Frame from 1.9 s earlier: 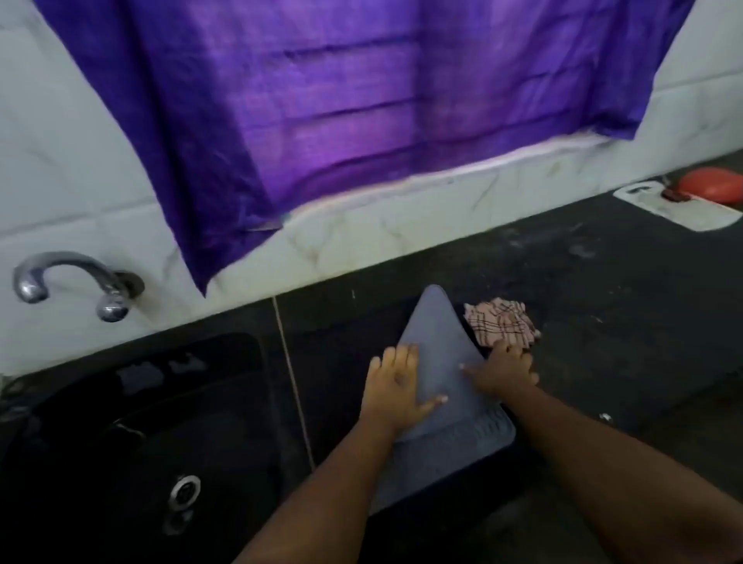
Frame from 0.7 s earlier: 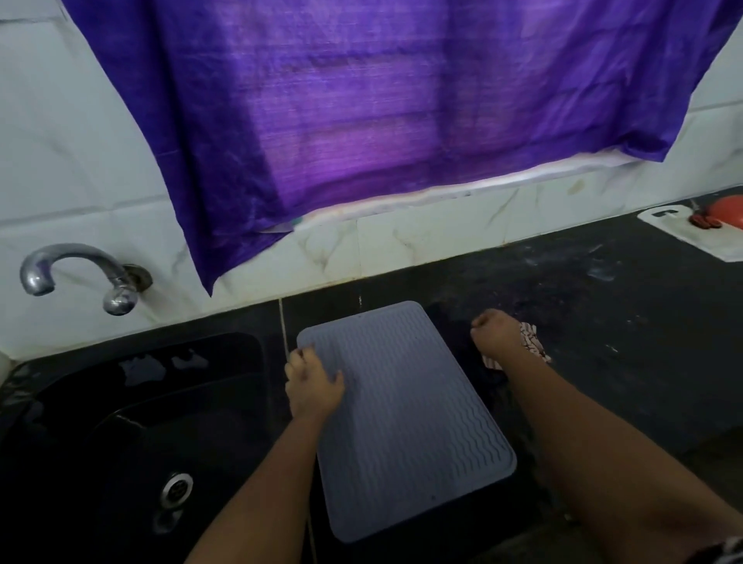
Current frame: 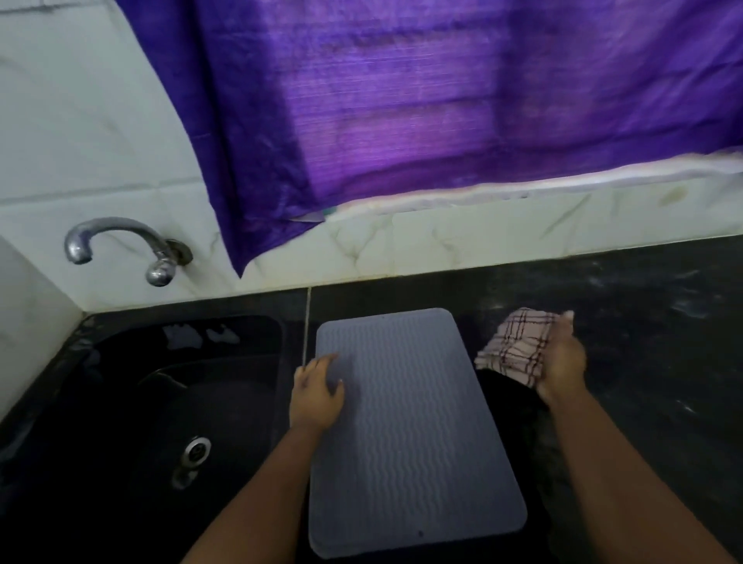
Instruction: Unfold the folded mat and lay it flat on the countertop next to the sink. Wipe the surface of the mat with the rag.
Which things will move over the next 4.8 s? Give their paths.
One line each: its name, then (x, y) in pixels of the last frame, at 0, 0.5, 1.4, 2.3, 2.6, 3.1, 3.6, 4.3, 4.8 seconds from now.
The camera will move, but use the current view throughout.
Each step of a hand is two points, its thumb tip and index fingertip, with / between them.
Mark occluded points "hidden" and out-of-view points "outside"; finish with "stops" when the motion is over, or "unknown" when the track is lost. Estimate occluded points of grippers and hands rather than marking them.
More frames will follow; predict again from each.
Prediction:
pink plaid rag: (518, 345) (330, 289) (297, 313) (310, 365) (290, 472) (298, 433) (265, 443) (312, 382) (329, 323)
left hand: (340, 381)/(334, 355) (315, 329)/(307, 298) (316, 332)/(301, 300) (322, 343)/(314, 331) (323, 344)/(315, 328) (326, 366)/(327, 346) (325, 371)/(326, 345) (325, 385)/(319, 326) (324, 401)/(331, 327)
right hand: (552, 312)/(521, 327) (350, 303)/(341, 284) (314, 324)/(319, 311) (318, 393)/(322, 359) (306, 506)/(309, 476) (310, 462)/(313, 420) (299, 459)/(301, 426) (342, 386)/(341, 381) (329, 347)/(332, 323)

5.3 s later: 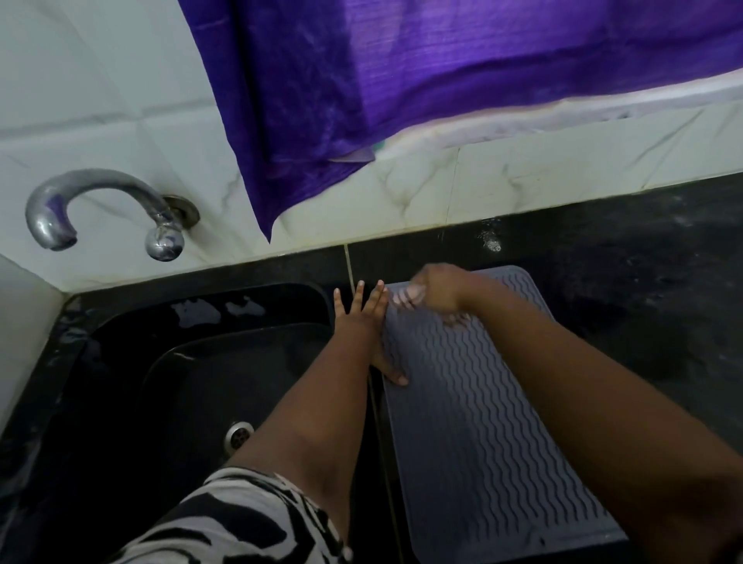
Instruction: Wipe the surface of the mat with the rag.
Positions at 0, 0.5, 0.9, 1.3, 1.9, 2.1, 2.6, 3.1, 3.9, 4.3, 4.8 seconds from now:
pink plaid rag: (412, 298) (435, 406) (415, 319) (438, 479) (441, 454) (452, 536) (459, 497) (495, 425) (444, 387) (410, 292) (468, 470)
left hand: (402, 386)/(384, 288) (403, 382)/(381, 284) (392, 385)/(382, 284) (386, 385)/(379, 284) (383, 370)/(378, 285) (380, 359)/(383, 283) (399, 366)/(396, 341) (409, 373)/(406, 315) (407, 385)/(395, 293) (410, 387)/(394, 297) (420, 378)/(395, 294)
right hand: (413, 303)/(413, 304) (427, 433)/(425, 401) (392, 348)/(394, 312) (438, 488)/(430, 480) (437, 496)/(420, 432) (447, 552)/(434, 519) (451, 539)/(435, 473) (497, 428)/(481, 428) (441, 404)/(423, 374) (416, 299)/(411, 286) (467, 490)/(449, 458)

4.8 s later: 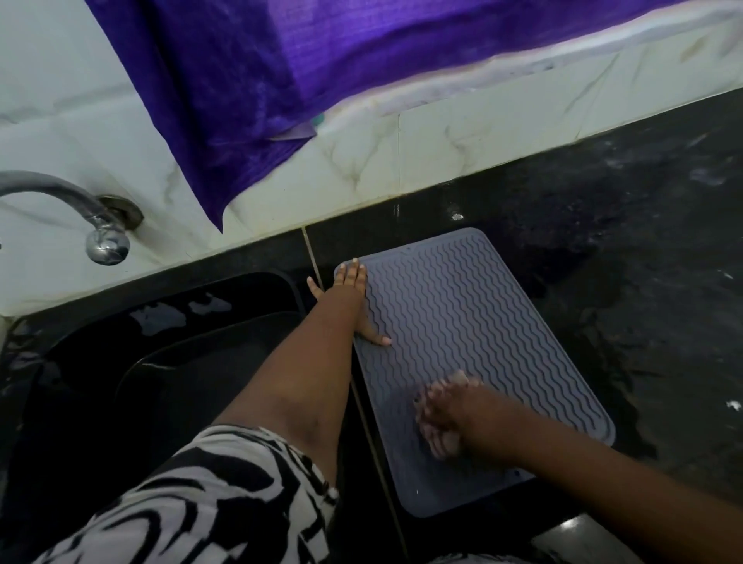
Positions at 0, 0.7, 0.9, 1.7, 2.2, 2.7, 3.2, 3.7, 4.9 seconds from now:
pink plaid rag: (442, 415) (450, 440) (444, 460) (456, 424) (503, 504) (478, 311) (400, 268) (442, 349) (467, 419)
left hand: (391, 342)/(358, 267) (392, 296)/(360, 266) (391, 293)/(361, 265) (399, 323)/(386, 304) (415, 369)/(402, 332) (418, 357)/(375, 288) (401, 354)/(370, 267) (407, 304)/(366, 268) (411, 307)/(392, 286)
right hand: (442, 432)/(425, 408) (450, 474)/(423, 414) (435, 452)/(427, 447) (459, 431)/(439, 415) (516, 541)/(478, 492) (466, 317)/(461, 308) (394, 288)/(382, 264) (440, 349)/(438, 350) (465, 448)/(439, 402)

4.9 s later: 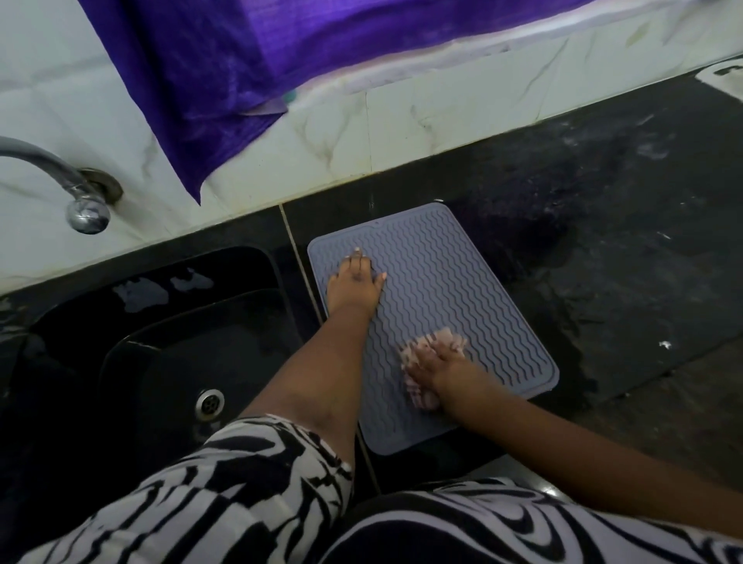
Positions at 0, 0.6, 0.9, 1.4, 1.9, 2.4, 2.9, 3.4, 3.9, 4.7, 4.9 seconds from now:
pink plaid rag: (430, 364) (452, 359) (511, 416) (447, 226) (394, 230) (426, 283) (431, 306) (415, 274) (490, 418) (520, 404) (545, 337)
left hand: (381, 272)/(363, 255) (371, 281)/(359, 273) (371, 280)/(361, 280) (368, 246)/(364, 229) (363, 246)/(358, 221) (373, 245)/(373, 225) (369, 242)/(370, 228) (388, 261)/(382, 240) (388, 259)/(381, 238) (412, 288)/(396, 265) (402, 269)/(387, 262)
right hand: (427, 389)/(405, 352) (455, 392)/(433, 356) (523, 412)/(504, 429) (437, 225)/(423, 219) (383, 247)/(375, 227) (424, 280)/(426, 292) (427, 314)/(415, 290) (413, 293)/(397, 266) (495, 415)/(476, 426) (518, 402)/(503, 403) (572, 356)/(519, 327)

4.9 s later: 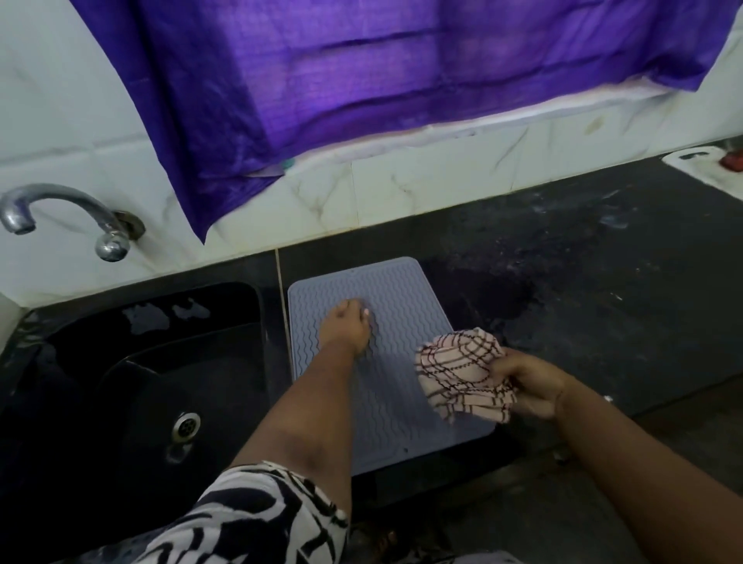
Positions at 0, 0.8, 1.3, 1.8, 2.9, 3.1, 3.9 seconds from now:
pink plaid rag: (463, 372) (376, 269) (389, 270) (407, 353) (454, 442) (469, 367) (405, 286)
left hand: (364, 308)/(355, 302) (358, 283)/(354, 263) (359, 280)/(355, 262) (357, 280)/(353, 263) (370, 311)/(365, 286) (376, 304)/(372, 281) (378, 278)/(370, 257)
right hand: (484, 390)/(444, 362) (364, 283)/(362, 266) (383, 271)/(383, 277) (398, 368)/(389, 340) (475, 446)/(449, 450) (488, 388)/(453, 369) (394, 293)/(394, 278)

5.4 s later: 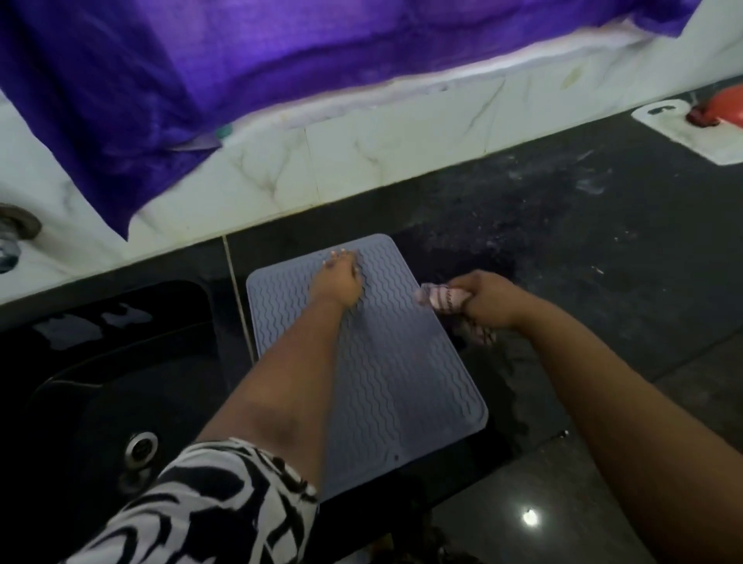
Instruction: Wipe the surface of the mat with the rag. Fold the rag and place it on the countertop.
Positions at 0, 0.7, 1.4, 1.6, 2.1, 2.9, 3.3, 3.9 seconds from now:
pink plaid rag: (450, 302) (395, 275) (417, 315) (447, 376) (447, 361) (539, 352) (526, 326) (519, 321)
left hand: (353, 265)/(349, 254) (359, 256)/(349, 235) (376, 302)/(366, 279) (375, 299)/(364, 277) (370, 298)/(354, 277) (522, 350)/(522, 328) (490, 315)/(499, 299) (495, 294)/(495, 307)
right hand: (452, 305)/(439, 310) (379, 286)/(383, 282) (413, 337)/(398, 311) (434, 393)/(425, 374) (445, 385)/(426, 357) (551, 339)/(535, 311) (543, 277)/(525, 302) (525, 278)/(528, 289)

